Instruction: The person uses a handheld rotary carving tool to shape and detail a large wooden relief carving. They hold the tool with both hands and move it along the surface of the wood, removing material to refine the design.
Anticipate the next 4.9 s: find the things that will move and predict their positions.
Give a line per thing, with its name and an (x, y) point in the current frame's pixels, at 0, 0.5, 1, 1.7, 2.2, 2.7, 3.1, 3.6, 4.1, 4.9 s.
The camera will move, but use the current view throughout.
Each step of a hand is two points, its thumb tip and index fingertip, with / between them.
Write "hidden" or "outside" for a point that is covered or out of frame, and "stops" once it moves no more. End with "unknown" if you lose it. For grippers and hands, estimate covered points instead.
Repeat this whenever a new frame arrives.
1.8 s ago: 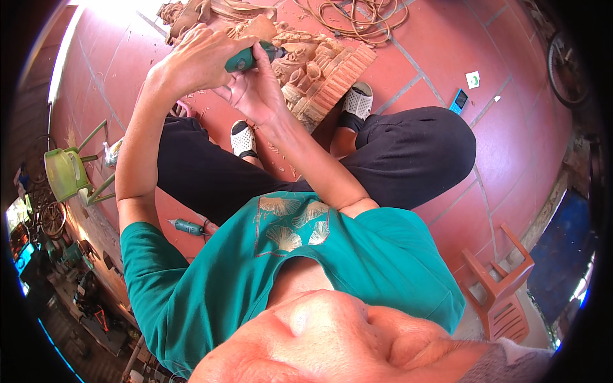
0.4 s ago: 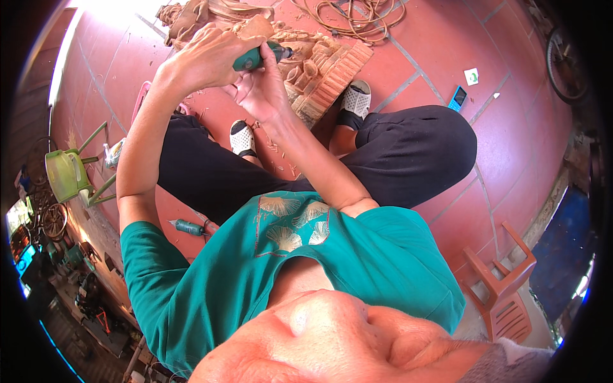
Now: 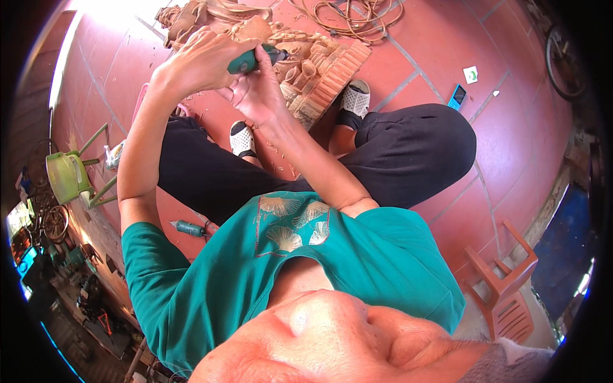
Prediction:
green rotary carving tool: (257, 58) (256, 57) (259, 54) (255, 57) (260, 55) (244, 63) (237, 77) (248, 89) (240, 97) (248, 87)
left hand: (224, 74)/(252, 43) (225, 74)/(250, 43) (228, 71)/(250, 41) (227, 76)/(245, 46) (230, 72)/(249, 45) (218, 79)/(239, 46) (213, 95)/(229, 59) (224, 120)/(242, 69) (221, 126)/(233, 75) (225, 113)/(240, 66)
right hand: (261, 47)/(235, 48) (261, 44)/(233, 46) (262, 43)/(236, 44) (260, 44)/(233, 48) (263, 43)/(238, 45) (247, 49)/(221, 55) (236, 64)/(216, 69) (239, 80)/(227, 83) (234, 89)/(220, 96) (244, 75)/(225, 85)

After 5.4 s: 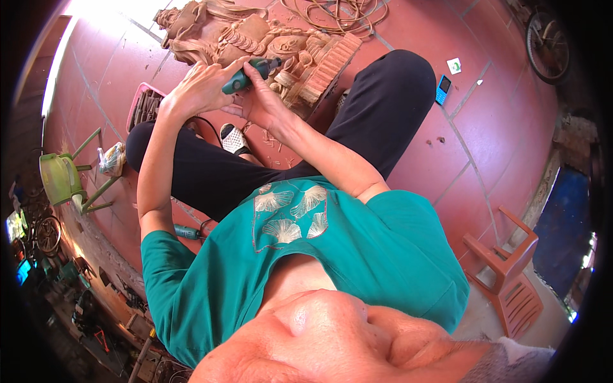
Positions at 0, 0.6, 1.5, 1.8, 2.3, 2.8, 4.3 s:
green rotary carving tool: (250, 74) (251, 74) (247, 79) (245, 82) (242, 83) (241, 85) (248, 74)
left hand: (228, 96)/(244, 55) (229, 98)/(245, 56) (226, 101)/(244, 59) (229, 108)/(244, 62) (231, 117)/(238, 66) (230, 119)/(233, 67) (226, 95)/(245, 54)
right hand: (249, 62)/(230, 73) (248, 63)/(230, 72) (245, 68)/(226, 78) (243, 70)/(224, 83) (240, 74)/(220, 86) (237, 75)/(218, 87) (246, 63)/(227, 75)

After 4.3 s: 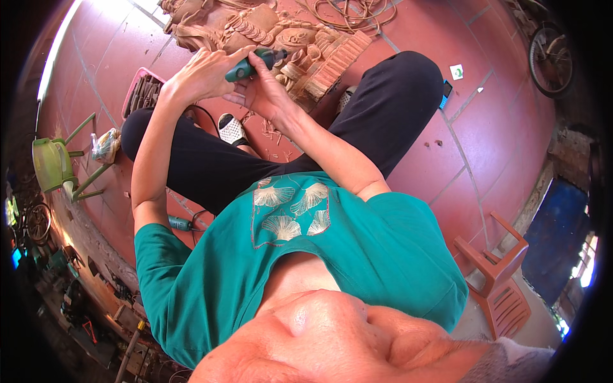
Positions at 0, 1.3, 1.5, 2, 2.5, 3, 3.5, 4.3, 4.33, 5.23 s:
green rotary carving tool: (255, 63) (245, 75) (245, 75) (252, 97) (257, 106) (259, 103) (258, 103) (256, 105) (256, 105) (252, 99)
left hand: (230, 83)/(254, 42) (231, 107)/(241, 58) (230, 103)/(242, 57) (228, 121)/(247, 76) (234, 132)/(245, 91) (237, 130)/(246, 93) (238, 129)/(247, 92) (237, 133)/(244, 95) (236, 133)/(244, 95) (233, 126)/(241, 87)
right hand: (254, 52)/(232, 63) (244, 65)/(225, 77) (243, 65)/(223, 77) (244, 92)/(236, 95) (249, 97)/(243, 101) (253, 94)/(244, 101) (253, 93)/(245, 100) (250, 94)/(243, 103) (250, 94)/(243, 103) (245, 91)/(239, 97)

